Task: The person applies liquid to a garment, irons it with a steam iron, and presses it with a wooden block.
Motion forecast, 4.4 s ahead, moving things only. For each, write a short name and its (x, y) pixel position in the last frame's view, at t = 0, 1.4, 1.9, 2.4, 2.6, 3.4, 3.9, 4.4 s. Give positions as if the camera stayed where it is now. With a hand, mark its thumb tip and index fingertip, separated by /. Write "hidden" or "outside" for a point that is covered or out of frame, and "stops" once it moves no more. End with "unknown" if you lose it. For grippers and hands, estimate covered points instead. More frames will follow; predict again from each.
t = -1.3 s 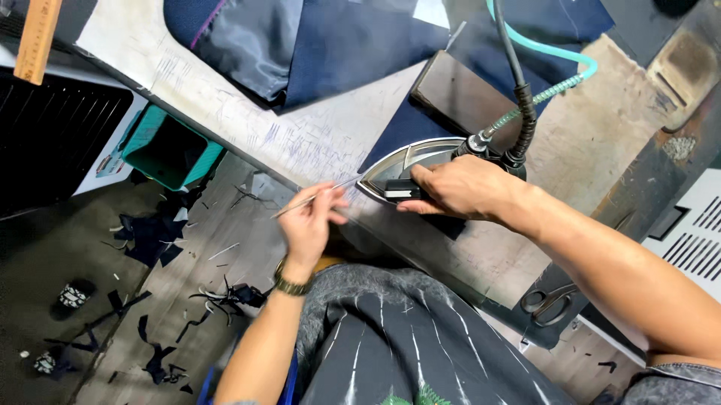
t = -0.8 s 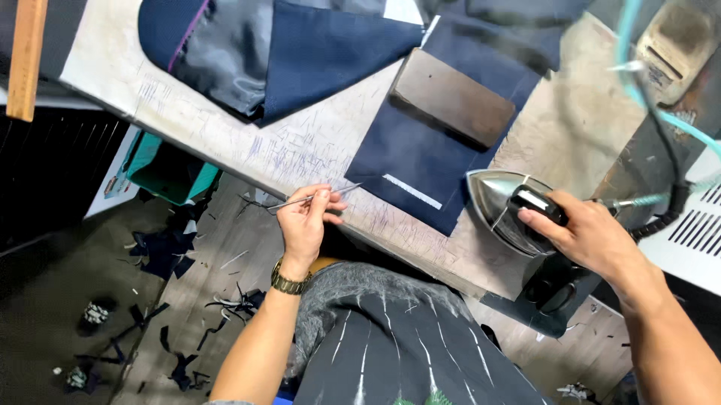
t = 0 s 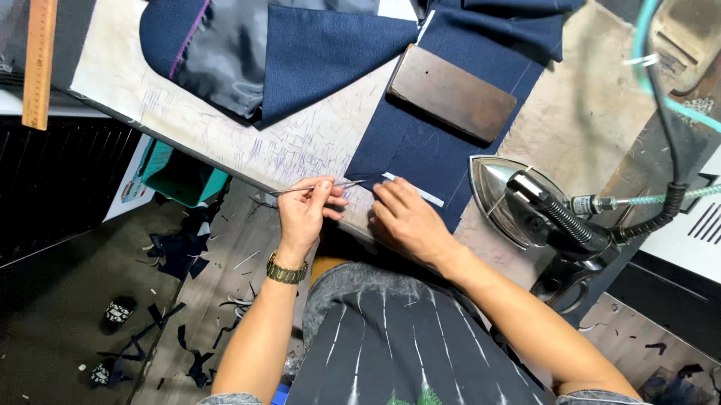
steam iron: (530, 208) (530, 208) (530, 208) (530, 208) (530, 208) (437, 188) (394, 170) (375, 182)
thin metal rod: (319, 187) (343, 188) (339, 192) (338, 199) (337, 205) (325, 215) (315, 221) (240, 224)
left hand: (327, 181)/(333, 180) (349, 188)/(359, 185) (350, 190)/(357, 187) (348, 196)/(355, 190) (345, 200)/(353, 196) (335, 208)/(342, 201) (325, 217)/(333, 209) (246, 220)/(252, 209)
right hand: (375, 211)/(370, 201) (381, 243)/(382, 241) (355, 208)/(364, 207) (352, 213)/(362, 210) (355, 221)/(362, 213) (426, 174)/(447, 167) (358, 183)/(393, 169) (341, 215)/(375, 196)

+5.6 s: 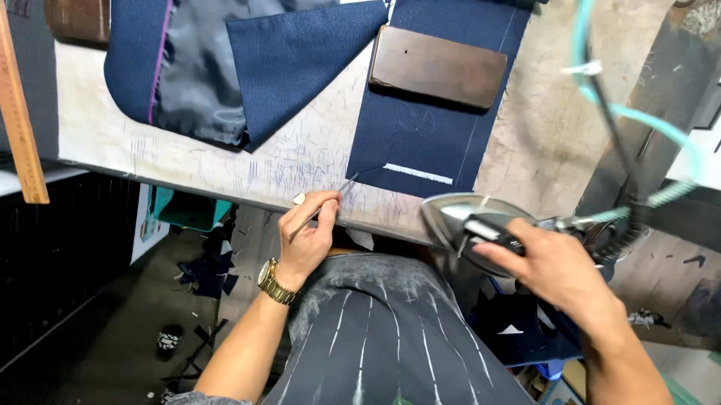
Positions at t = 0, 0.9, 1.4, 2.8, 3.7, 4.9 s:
steam iron: (490, 234) (419, 149) (392, 131) (406, 182) (379, 126) (386, 158)
thin metal rod: (331, 200) (335, 199) (321, 224) (314, 212) (319, 219) (275, 162)
left hand: (330, 202)/(340, 199) (341, 192)/(351, 186) (327, 209)/(337, 202) (325, 203)/(333, 197) (328, 206)/(337, 199) (284, 169)/(262, 176)
right hand: (482, 253)/(508, 245) (398, 156)/(435, 145) (366, 164)/(405, 139) (387, 225)/(411, 195) (348, 128)/(387, 120) (381, 131)/(405, 134)

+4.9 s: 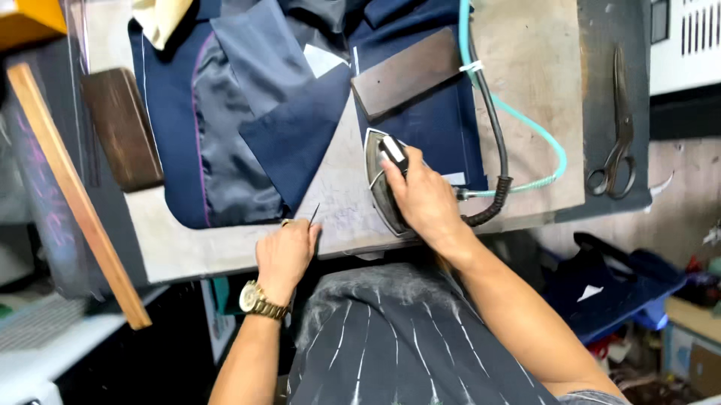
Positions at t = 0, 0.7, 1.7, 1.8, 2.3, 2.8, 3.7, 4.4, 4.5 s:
steam iron: (397, 182) (389, 187) (395, 198) (389, 203) (380, 183) (374, 154) (394, 192) (394, 190) (390, 185)
smooth brown wooden block: (408, 73) (418, 60) (216, 152) (216, 150) (211, 151) stops
left hand: (319, 225)/(303, 238) (403, 104)/(391, 79) (237, 179)/(209, 147) (239, 175)/(209, 144) stops
right hand: (384, 164)/(403, 158) (379, 170)/(400, 176) (390, 183)/(409, 186) (383, 191)/(403, 193) (373, 160)/(393, 156) (363, 134)/(389, 129) (389, 178)/(411, 180) (390, 176)/(407, 173) (385, 168)/(402, 166)

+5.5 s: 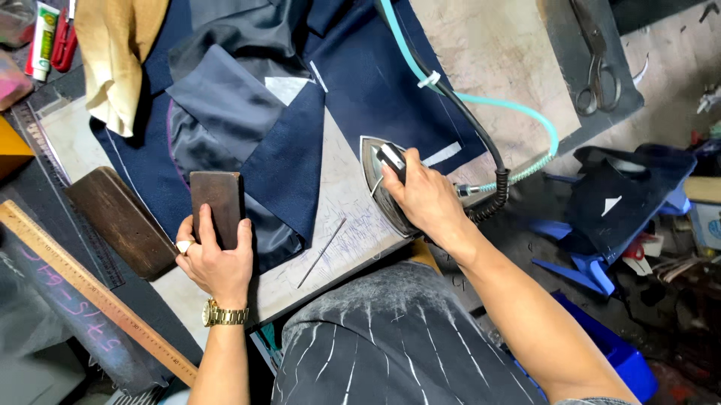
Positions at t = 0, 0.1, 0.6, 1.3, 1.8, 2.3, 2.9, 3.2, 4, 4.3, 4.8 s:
steam iron: (394, 186) (394, 179) (372, 159) (404, 187) (384, 168) (383, 162) (403, 155) (408, 182) (509, 265) (550, 152) (496, 27)
smooth brown wooden block: (215, 209) (217, 208) (218, 211) (215, 209) (216, 210) (217, 211) (210, 221) (251, 124) (377, 166) (382, 164) (373, 163)
left hand: (246, 220)/(207, 207) (247, 218)/(209, 206) (247, 221)/(209, 209) (247, 220)/(208, 207) (247, 219)/(209, 207) (248, 220)/(210, 206) (243, 230)/(203, 222) (271, 153)/(252, 89) (379, 192)/(410, 170) (394, 196)/(387, 174) (413, 187)/(376, 173)
right hand: (383, 172)/(403, 169) (379, 164)/(401, 162) (356, 140)/(380, 133) (394, 176)/(408, 171) (372, 148)/(388, 145) (369, 140)/(387, 137) (366, 155)/(383, 155) (369, 187)/(394, 182) (487, 264)/(497, 260) (537, 134)/(540, 130) (477, 4)/(484, 1)

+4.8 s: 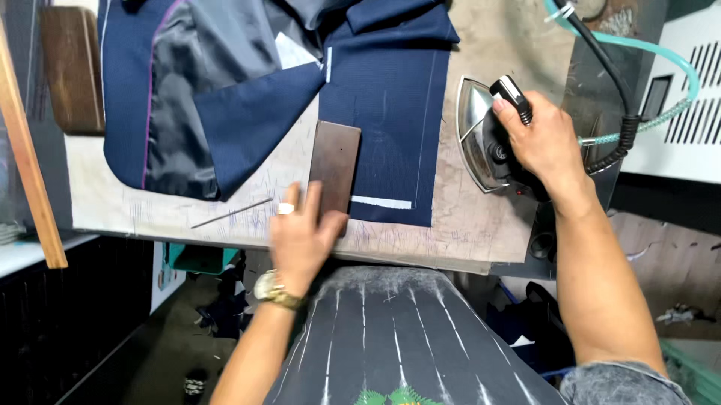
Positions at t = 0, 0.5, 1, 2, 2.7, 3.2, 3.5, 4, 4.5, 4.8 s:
steam iron: (501, 135) (504, 129) (500, 125) (403, 179) (513, 206) (395, 197) (396, 214) (476, 221) (477, 199) (404, 188)
thin metal rod: (232, 213) (241, 216) (330, 287) (348, 301) (383, 276) (332, 310) (325, 328) (337, 302) (375, 273) (333, 292)
left hand: (343, 217)/(318, 183) (235, 217)/(242, 220) (345, 262)/(345, 265) (350, 292)/(352, 282) (389, 266)/(391, 259) (332, 313)/(331, 303) (325, 330)/(324, 321) (336, 307)/(336, 297) (373, 272)/(376, 261) (334, 291)/(334, 279)
right hand: (496, 104)/(508, 105) (498, 94)/(521, 102) (487, 102)/(506, 101) (388, 225)/(392, 199) (502, 240)/(508, 216) (394, 253)/(394, 221) (392, 277)/(384, 238) (475, 276)/(482, 242) (470, 236)/(478, 211) (400, 236)/(409, 206)

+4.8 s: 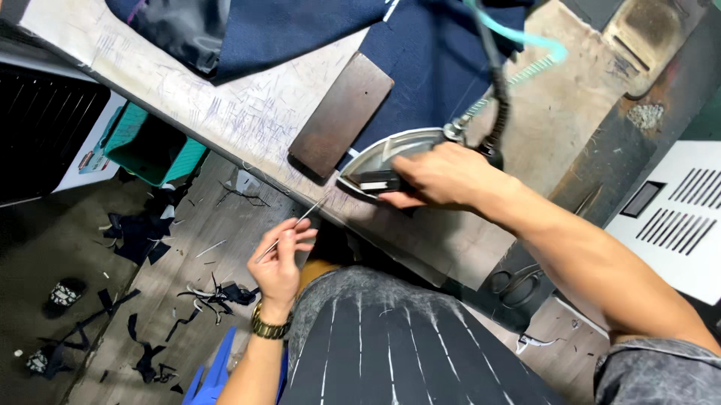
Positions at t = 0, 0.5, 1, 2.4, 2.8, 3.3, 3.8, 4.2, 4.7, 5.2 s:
steam iron: (406, 166) (419, 205) (443, 230) (432, 240) (488, 273) (525, 203) (525, 203) (530, 203) (567, 155) (566, 156)
smooth brown wooden block: (340, 115) (340, 115) (349, 110) (356, 155) (376, 188) (393, 188) (376, 190) (332, 58) (347, 203) (254, 116)
thin metal rod: (290, 231) (245, 237) hidden hidden hidden hidden (474, 233) (477, 244) stops
left hand: (290, 231)/(296, 219) (241, 230)/(266, 240) (333, 158)/(313, 135) (329, 178)/(375, 137) (360, 214)/(402, 186) (393, 170)/(405, 187) (363, 211)/(395, 194) (323, 98)/(333, 47) (328, 197)/(373, 201) (257, 145)/(255, 108)
right hand: (389, 201)/(411, 177) (399, 245)/(417, 216) (425, 269)/(449, 250) (403, 255)/(434, 252) (476, 277)/(501, 283) (406, 218)/(432, 194) (462, 256)/(468, 259) (540, 208)/(580, 210) (606, 158)/(633, 147) (556, 188)/(574, 183)

